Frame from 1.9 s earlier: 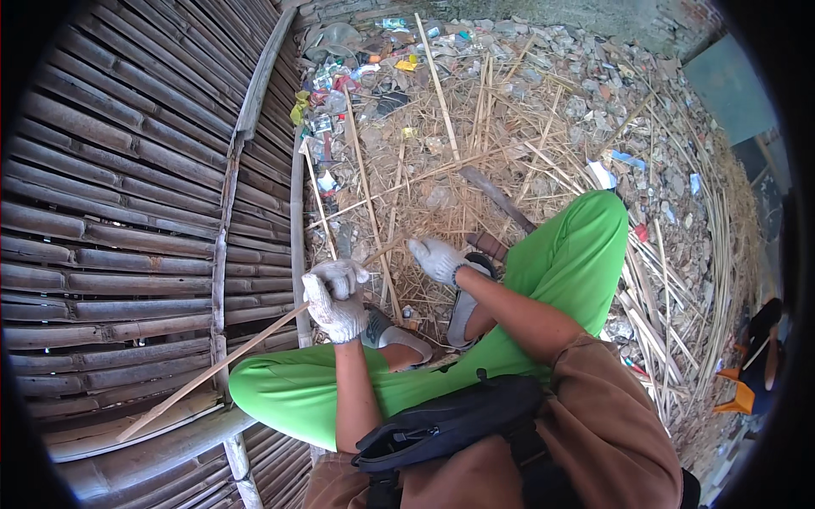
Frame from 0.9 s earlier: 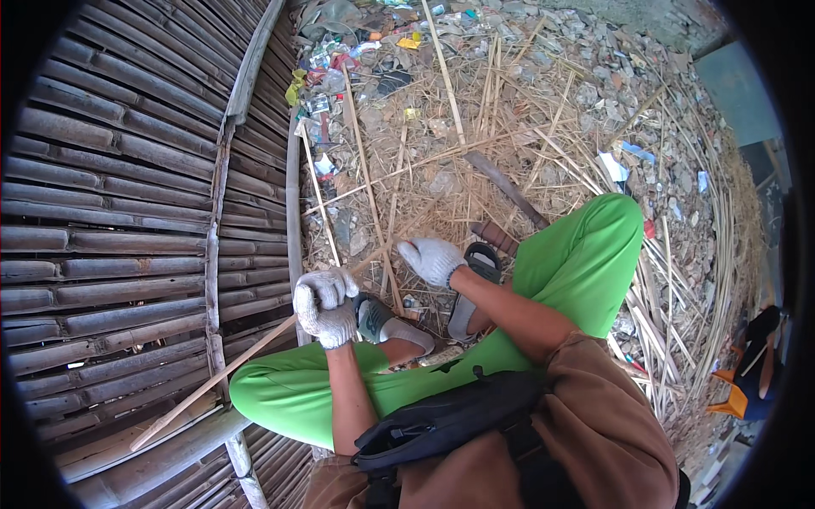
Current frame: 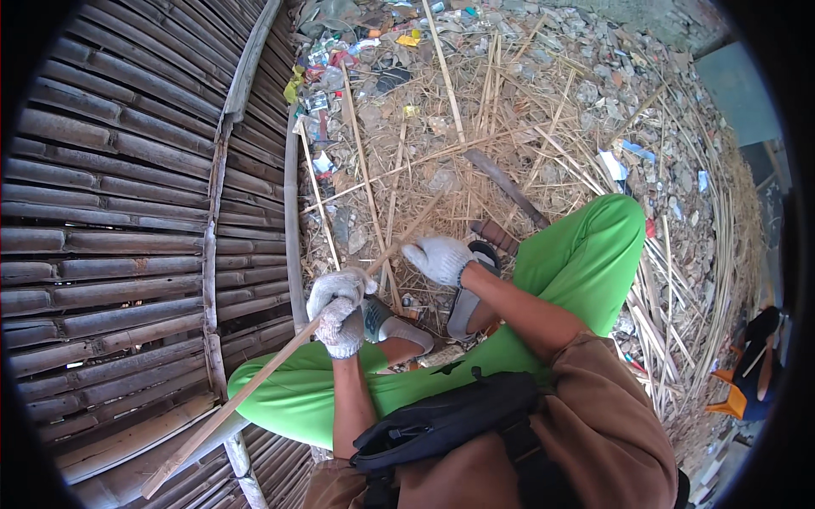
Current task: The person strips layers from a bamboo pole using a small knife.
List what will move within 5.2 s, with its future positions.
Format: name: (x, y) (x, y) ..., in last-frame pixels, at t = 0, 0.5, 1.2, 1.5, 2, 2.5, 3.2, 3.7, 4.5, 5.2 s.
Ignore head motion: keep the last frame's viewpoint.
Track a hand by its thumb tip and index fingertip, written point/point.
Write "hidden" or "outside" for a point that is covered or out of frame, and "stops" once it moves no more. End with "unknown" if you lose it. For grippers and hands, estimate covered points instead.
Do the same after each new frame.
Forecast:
red utility knife: (400, 244) (389, 256) (388, 256) (393, 253) (424, 234) (410, 236) (399, 247) (400, 247) (407, 243) (422, 228)
left hand: (346, 303)/(351, 294) (345, 307)/(350, 296) (336, 306)/(344, 296) (331, 307)/(336, 303) (333, 302)/(339, 301) (338, 296)/(346, 298) (332, 295)/(346, 304) (330, 297)/(343, 308) (335, 292)/(349, 300) (332, 292)/(343, 295)
right hand: (395, 252)/(411, 258) (389, 265)/(402, 269) (389, 260)/(404, 264) (401, 248)/(415, 254) (425, 240)/(432, 239) (412, 241)/(422, 245) (399, 252)/(410, 253) (398, 253)/(409, 250) (406, 248)/(417, 246) (419, 233)/(430, 238)

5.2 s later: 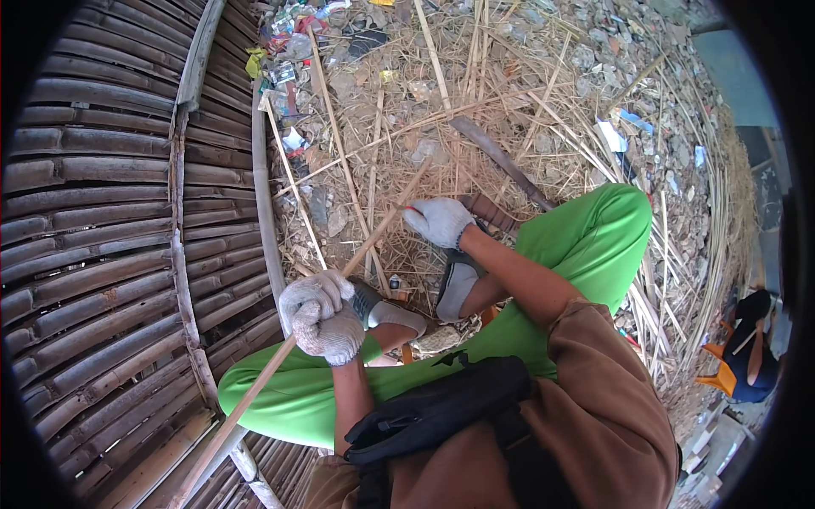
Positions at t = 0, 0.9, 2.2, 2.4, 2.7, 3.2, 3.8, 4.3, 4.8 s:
thin bamboo strip: (290, 341) (292, 339) (346, 375) (336, 373) (315, 347) (336, 337) (318, 330) (309, 319) (311, 317)
red utility knife: (407, 207) (433, 162) (412, 184) (446, 166) (437, 192) (402, 205) (388, 214) stops
left hand: (313, 309)/(325, 308) (322, 307)/(328, 302) (274, 422)/(287, 390) (265, 415)/(279, 382) (227, 390)/(241, 333) (242, 403)/(296, 364) (235, 392)/(277, 366) (228, 382)/(256, 354) (229, 384)/(258, 354)
right hand: (405, 214)/(417, 217) (430, 167)/(441, 165) (400, 189)/(409, 187) (440, 173)/(446, 178) (432, 200)/(438, 200) (395, 213)/(406, 214) (388, 221)/(397, 224) (385, 227)/(393, 225) (397, 216)/(407, 218)

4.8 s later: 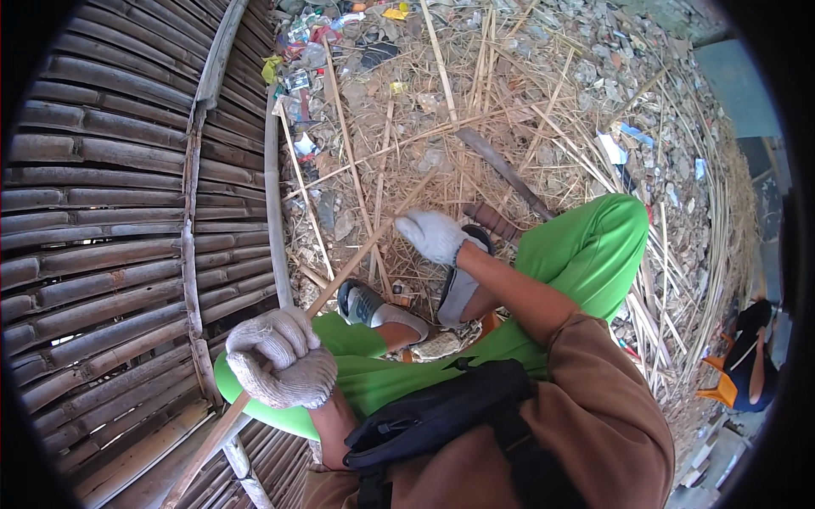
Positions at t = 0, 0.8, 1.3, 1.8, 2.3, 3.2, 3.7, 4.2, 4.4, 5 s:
thin bamboo strip: (321, 300) (325, 296) (321, 284) (309, 292) (315, 303) (352, 248) (364, 173) (411, 164) (431, 189) (463, 227)
red utility knife: (397, 218) (395, 220) (394, 221) (391, 224) (415, 209) (376, 108) (437, 26) (431, 139) (444, 177) (492, 130)
left hand: (234, 362)/(266, 332) (228, 357)/(257, 327) (228, 355)/(255, 321) (222, 349)/(246, 322) (225, 356)/(248, 330) (354, 314)/(341, 263) (363, 203)/(387, 193) (411, 167)/(429, 154) (430, 197)/(440, 192) (457, 244)/(465, 256)
right hand: (405, 222)/(414, 225) (418, 205)/(428, 215) (399, 226)/(407, 231) (390, 229)/(403, 233) (409, 193)/(410, 215) (335, 123)/(346, 141) (426, 63)/(454, 56) (440, 159)/(457, 143) (450, 183)/(466, 179) (492, 145)/(509, 147)

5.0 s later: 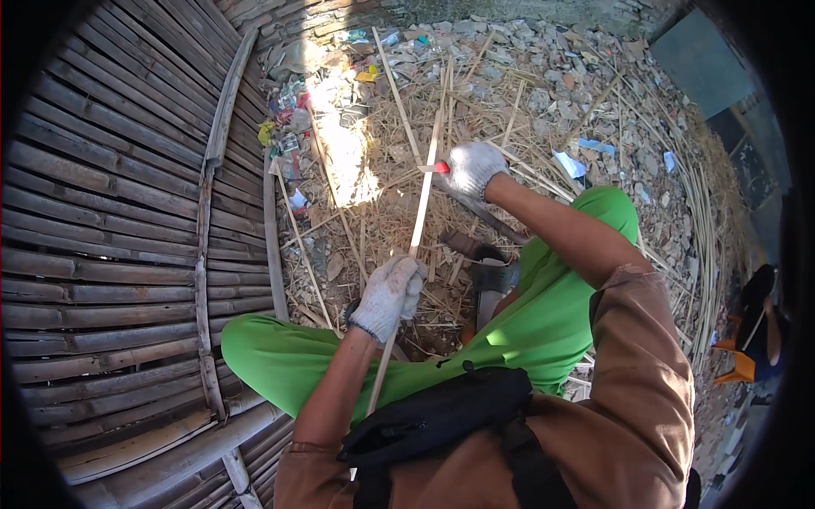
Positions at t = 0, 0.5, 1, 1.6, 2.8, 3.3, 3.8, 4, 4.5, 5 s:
thin bamboo strip: (415, 246) (415, 246) (427, 235) (424, 245) (406, 237) (402, 237) (400, 234) (397, 235) (420, 233) (422, 246)
red utility knife: (439, 167) (428, 241) (442, 221) (442, 232) (444, 215) (450, 206) (433, 202) (449, 193) (430, 240) (437, 233)
left hand: (411, 259)/(421, 269) (418, 257)/(423, 268) (430, 247)/(434, 257) (425, 255)/(429, 268) (407, 249)/(415, 259) (404, 247)/(412, 253) (402, 247)/(411, 253) (401, 247)/(410, 253) (419, 252)/(426, 258) (422, 258)/(428, 267)
right hand: (439, 179)/(456, 178) (432, 245)/(447, 243) (447, 223)/(458, 220) (446, 234)/(460, 235) (445, 231)/(453, 226) (449, 217)/(439, 199) (446, 213)/(436, 195) (446, 209)/(444, 192) (435, 245)/(446, 241) (439, 239)/(452, 239)

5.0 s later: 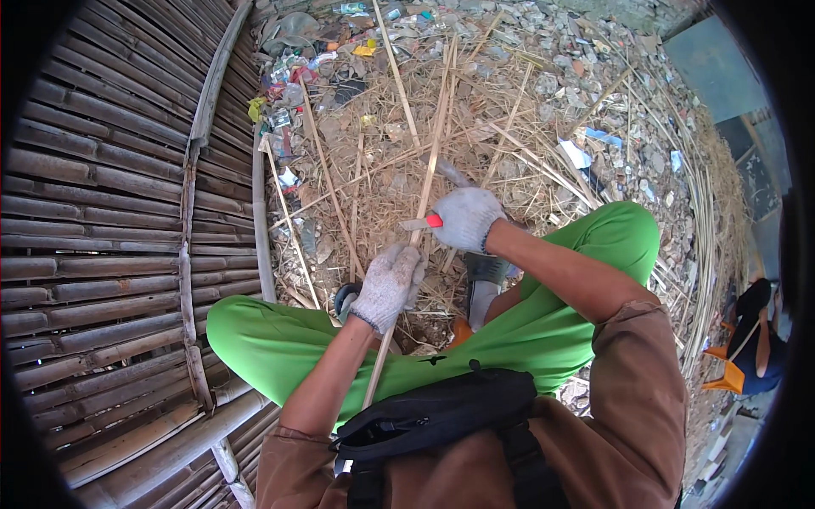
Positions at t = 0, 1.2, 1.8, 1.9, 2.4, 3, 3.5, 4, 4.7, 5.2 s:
thin bamboo strip: (415, 237) (433, 259) (397, 236) (399, 232) (401, 227) (400, 238) (402, 237) (413, 258) (400, 246) (393, 237)
red utility knife: (432, 221) (489, 142) (444, 183) (424, 205) (411, 233) (414, 223) (422, 204) (454, 155) (497, 135) (407, 242)
left hand: (414, 250)/(420, 260) (428, 277)/(433, 289) (393, 249)/(406, 259) (395, 246)/(407, 256) (397, 244)/(410, 252) (396, 251)/(411, 261) (400, 251)/(411, 262) (410, 275)/(417, 286) (400, 265)/(409, 267) (395, 257)/(403, 258)
right hand: (434, 229)/(447, 229) (493, 150)/(505, 149) (444, 187)/(458, 193) (427, 212)/(442, 213) (421, 237)/(432, 235) (414, 221)/(435, 224) (427, 209)/(440, 208) (458, 165)/(472, 166) (494, 143)/(507, 150) (412, 246)/(424, 242)

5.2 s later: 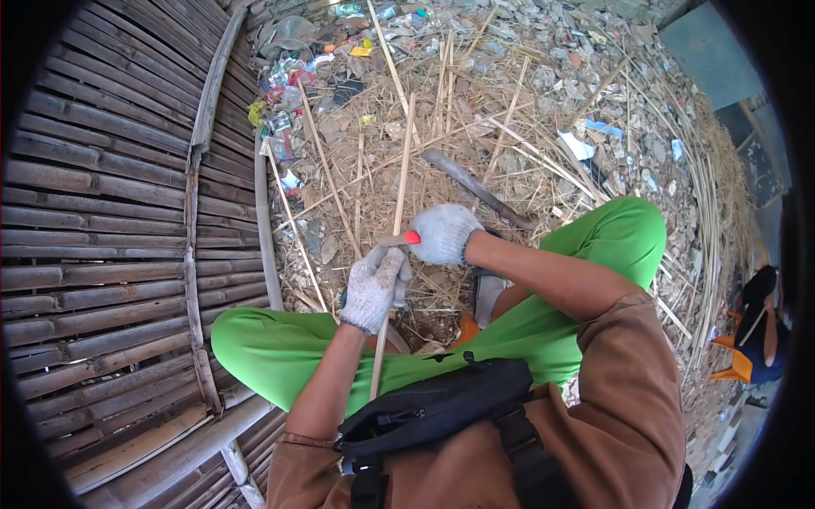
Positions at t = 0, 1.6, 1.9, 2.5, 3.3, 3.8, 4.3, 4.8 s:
thin bamboo strip: (396, 233) (405, 244) (406, 243) (429, 262) (391, 234) (388, 235) (400, 248) (419, 259)
red utility knife: (410, 238) (429, 177) (435, 171) (539, 128) (407, 217) (402, 225) (426, 170) (514, 122)
left hand: (399, 253)/(407, 253) (408, 258)/(410, 272) (411, 263)/(412, 273) (422, 287)/(424, 293) (392, 247)/(398, 254) (391, 251)/(395, 254) (404, 264)/(404, 263) (414, 282)/(414, 274)
right hand: (415, 241)/(428, 237) (435, 182)/(445, 180) (443, 175)/(453, 174) (535, 130)/(546, 138) (413, 226)/(425, 223) (411, 231)/(423, 227) (433, 179)/(444, 176) (511, 126)/(523, 132)

